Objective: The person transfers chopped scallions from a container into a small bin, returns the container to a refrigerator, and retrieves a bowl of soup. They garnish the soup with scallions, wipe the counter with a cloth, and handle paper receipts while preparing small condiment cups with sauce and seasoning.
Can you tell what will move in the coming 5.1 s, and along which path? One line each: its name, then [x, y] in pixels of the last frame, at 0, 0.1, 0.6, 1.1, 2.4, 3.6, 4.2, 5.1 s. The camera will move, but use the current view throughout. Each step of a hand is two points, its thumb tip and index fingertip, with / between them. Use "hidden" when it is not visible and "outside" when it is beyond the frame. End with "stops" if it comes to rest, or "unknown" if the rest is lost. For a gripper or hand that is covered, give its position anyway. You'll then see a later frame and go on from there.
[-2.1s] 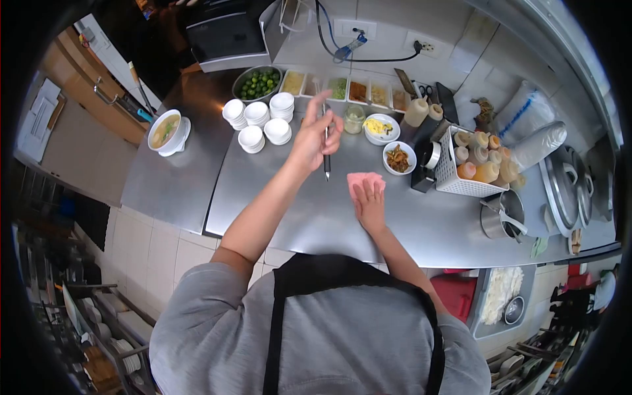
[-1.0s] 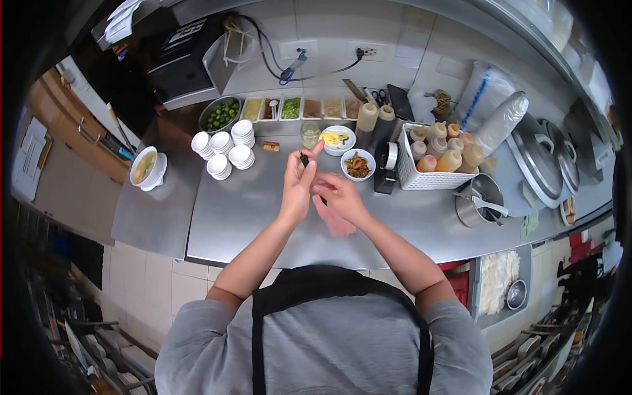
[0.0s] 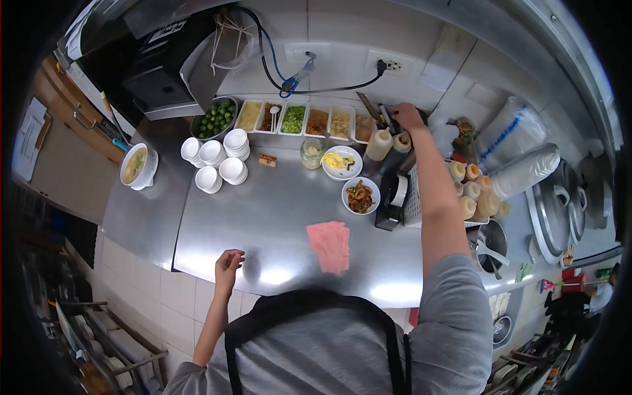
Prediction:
pink cloth: [329, 245] [329, 245] [329, 245] [312, 265] [431, 260] hidden hidden hidden
left hand: [239, 252]/[242, 251] [242, 251]/[244, 251] [251, 260]/[253, 257] [262, 271]/[263, 265] [287, 256]/[287, 248] [145, 232]/[150, 229] [140, 234]/[145, 232] [139, 247]/[145, 243]
right hand: [394, 113]/[391, 107] [394, 113]/[390, 107] [329, 220]/[328, 215] [309, 286]/[301, 270] [428, 257]/[430, 249] [143, 67]/[146, 51] [150, 55]/[159, 37] [146, 36]/[160, 18]

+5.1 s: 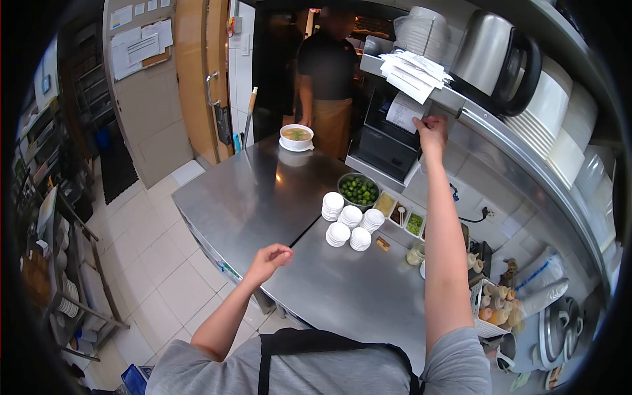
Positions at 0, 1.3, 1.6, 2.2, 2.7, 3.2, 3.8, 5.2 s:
white paper receipt: hidden [372, 295] [448, 215] [470, 161] stops
white paper receipt: hidden hidden [321, 214] [308, 257] [286, 297] [176, 344] [99, 284] [56, 194]
white paper receipt: [406, 113] [367, 244] [342, 246] [328, 273] [299, 300] [167, 320] [78, 272] [55, 204]
left hand: [287, 252]/[291, 252] [366, 234]/[377, 237] [344, 240]/[348, 239] [331, 275]/[333, 271] [279, 315]/[301, 319] [149, 321]/[159, 314] [79, 283]/[71, 272] [50, 199]/[53, 200]
right hand: [416, 118]/[429, 116] [392, 286]/[388, 276] [457, 229]/[456, 218] [400, 259]/[405, 244] [317, 301]/[311, 293] [190, 339]/[176, 342] [96, 282]/[95, 282] [60, 196]/[57, 195]

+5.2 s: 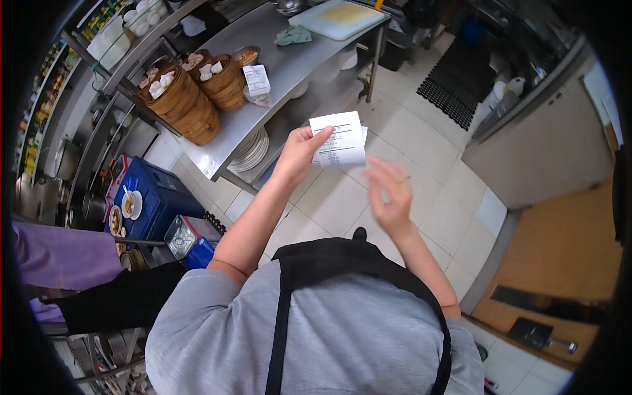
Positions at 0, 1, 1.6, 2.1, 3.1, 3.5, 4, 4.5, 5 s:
white paper receipt: [362, 138] outside outside hidden hidden hidden hidden hidden hidden
white paper receipt: [337, 139] [272, 34] [273, 40] [275, 79] [201, 343] outside outside hidden hidden
left hand: [330, 126]/[339, 132] [265, 31]/[269, 33] [264, 41]/[264, 43] [275, 81]/[269, 83] [248, 360]/[243, 368] [343, 334]/[347, 338] outside outside outside
right hand: [366, 182]/[361, 172] outside outside [247, 57]/[242, 59] [199, 332]/[199, 340] [164, 394]/outside outside unknown

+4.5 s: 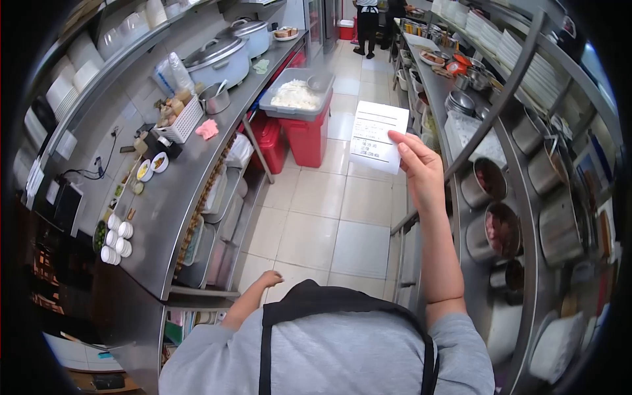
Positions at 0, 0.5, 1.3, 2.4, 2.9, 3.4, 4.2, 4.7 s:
white paper receipt: [378, 137] [377, 48] [519, 31] hidden hidden hidden hidden hidden
squeeze bottle of brown sauce: hidden hidden hidden hidden [184, 93] [184, 93] [180, 92] [166, 115]
left hand: [282, 278]/[280, 277] [274, 228]/[269, 231] [306, 180]/[301, 182] [301, 185]/[297, 190] [288, 263]/[287, 271] [214, 214]/[212, 217] [138, 230]/[138, 235] [118, 249]/[116, 252]
right hand: [402, 143]/[391, 132] [387, 57]/[384, 52] [518, 26]/[524, 29] [361, 38]/[358, 36] [250, 121]/[246, 121] [209, 114]/[206, 113] [175, 95]/[176, 82] [163, 108]/[164, 90]

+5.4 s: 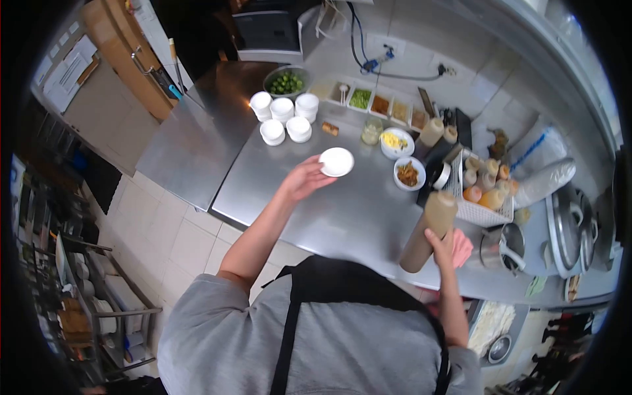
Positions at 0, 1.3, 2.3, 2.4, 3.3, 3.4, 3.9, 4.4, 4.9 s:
squeeze bottle of brown sauce: [429, 232] [422, 268] [515, 203] stops
small white condiment cup: [336, 162] [396, 209] [225, 156] [225, 153] [241, 133] stops
small white condiment cup: [272, 129] [272, 129] [272, 129] [272, 129] [264, 124] [261, 129] [316, 167] stops
small metal tongs: hidden hidden hidden hidden hidden hidden hidden [508, 235] [524, 235]
left hand: [321, 160]/[326, 153] [386, 207]/[391, 201] [222, 154]/[222, 154] [223, 152]/[222, 153] [256, 120]/[254, 122] [253, 127]/[253, 130] [306, 164]/[307, 166] stops
right hand: [424, 229]/[437, 212] [424, 257]/[418, 244] [508, 197]/[524, 203] [515, 195]/[530, 201] [415, 116]/[412, 113] [413, 106]/[410, 103] [409, 143]/[409, 132] [513, 237]/[516, 243] [534, 239]/[537, 240]

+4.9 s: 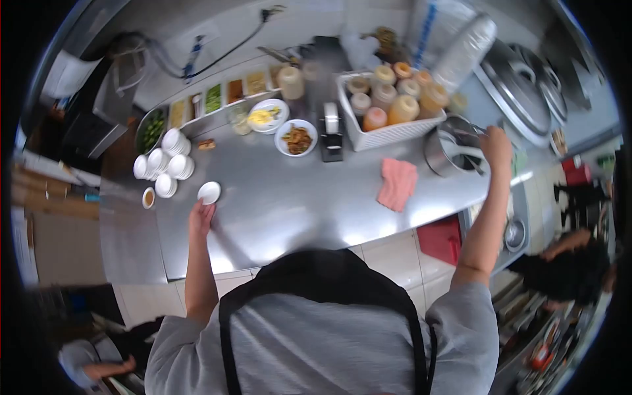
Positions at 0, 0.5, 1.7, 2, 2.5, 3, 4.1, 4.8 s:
small white condiment cup: [208, 193] [214, 183] [227, 111] [240, 102] [234, 112] [227, 124] [218, 151] [203, 154]
small metal tongs: [468, 129] [275, 59] [263, 54] [241, 88] [267, 71] [273, 70] hidden hidden
left hand: [199, 197]/[204, 194] [204, 187]/[207, 184] [216, 113]/[221, 111] [226, 105]/[232, 102] [221, 115]/[227, 111] [215, 127]/[221, 123] [206, 155]/[211, 152] [193, 159]/[197, 156]
right hand: [483, 129]/[488, 127] [290, 51]/[289, 47] [272, 37]/[273, 36] [250, 66]/[249, 67] [267, 57]/[268, 55] [266, 54]/[271, 54] [257, 70]/[259, 67] [203, 96]/[204, 95]

